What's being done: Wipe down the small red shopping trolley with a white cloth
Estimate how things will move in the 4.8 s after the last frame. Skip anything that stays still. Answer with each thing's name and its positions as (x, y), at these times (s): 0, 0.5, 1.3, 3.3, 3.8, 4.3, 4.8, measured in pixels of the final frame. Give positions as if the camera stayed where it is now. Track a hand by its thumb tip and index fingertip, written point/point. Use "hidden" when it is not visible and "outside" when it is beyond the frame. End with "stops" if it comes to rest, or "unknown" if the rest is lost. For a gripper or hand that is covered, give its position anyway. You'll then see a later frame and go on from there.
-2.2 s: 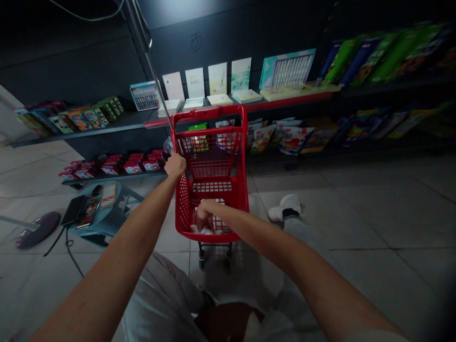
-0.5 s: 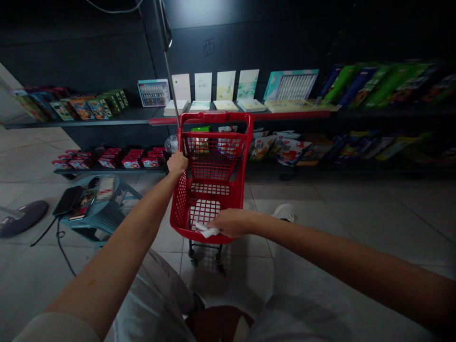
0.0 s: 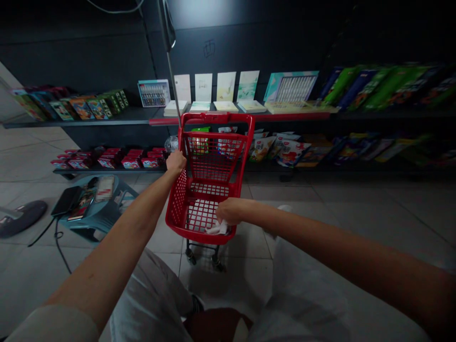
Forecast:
small red shopping trolley: (208, 182) (205, 182) (198, 184) (229, 186) (228, 182) (230, 178) (226, 179)
white cloth: (218, 227) (216, 206) (214, 178) (206, 191) (201, 192) (197, 194) (296, 131)
left hand: (181, 153)/(179, 155) (181, 153)/(179, 154) (181, 171)/(174, 159) (172, 184)/(166, 173) stops

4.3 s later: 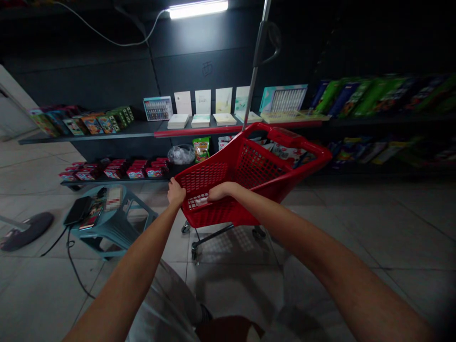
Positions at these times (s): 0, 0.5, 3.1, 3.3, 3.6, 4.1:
white cloth: (203, 199) (291, 140) hidden (221, 208) (206, 208) (213, 209)
right hand: (203, 189)/(206, 184) (307, 149)/(301, 142) unknown

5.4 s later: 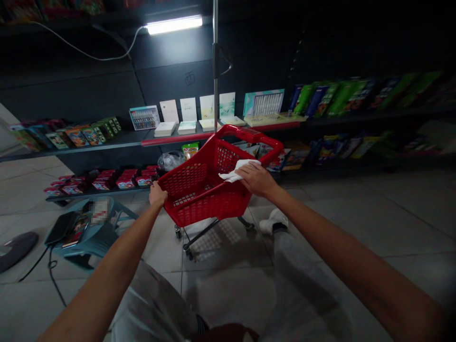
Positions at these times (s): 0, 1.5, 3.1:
white cloth: (238, 171) (235, 167) (270, 182)
left hand: (164, 192)/(159, 184) (215, 188)/(207, 191) (208, 184)/(203, 190)
right hand: (239, 179)/(234, 173) (239, 181)/(231, 172) (273, 183)/(261, 183)

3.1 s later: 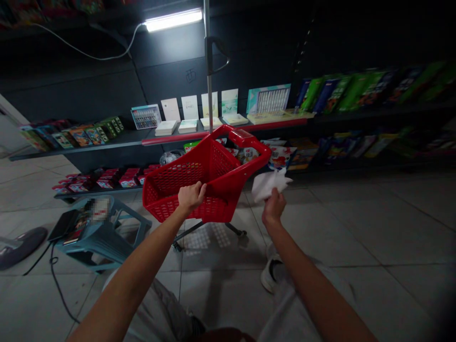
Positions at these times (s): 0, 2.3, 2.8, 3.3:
white cloth: (270, 183) hidden (229, 197) hidden

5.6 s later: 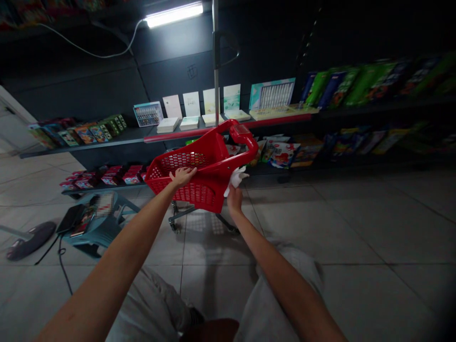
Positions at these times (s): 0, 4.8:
small red shopping trolley: (202, 175) (188, 180)
white cloth: (236, 179) (204, 153)
left hand: (195, 169)/(196, 172) (159, 173)/(165, 171)
right hand: (231, 184)/(226, 185) (206, 164)/(200, 155)

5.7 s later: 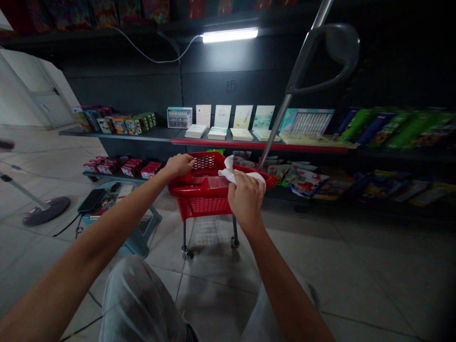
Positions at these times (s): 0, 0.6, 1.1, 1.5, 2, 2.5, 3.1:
small red shopping trolley: (212, 187) (213, 190) (220, 193) (220, 190) hidden hidden (222, 185)
white cloth: (239, 174) (235, 185) (254, 183) (334, 146) (239, 141) (202, 165) (191, 175)
left hand: (195, 164)/(193, 166) (214, 181)/(208, 182) (200, 174)/(204, 173) (190, 166)/(196, 166) unknown
right hand: (234, 182)/(231, 172) (233, 206)/(223, 187) (263, 190)/(255, 187) (328, 159)/(327, 147) (243, 155)/(236, 137) (208, 175)/(201, 166) (189, 189)/(184, 178)

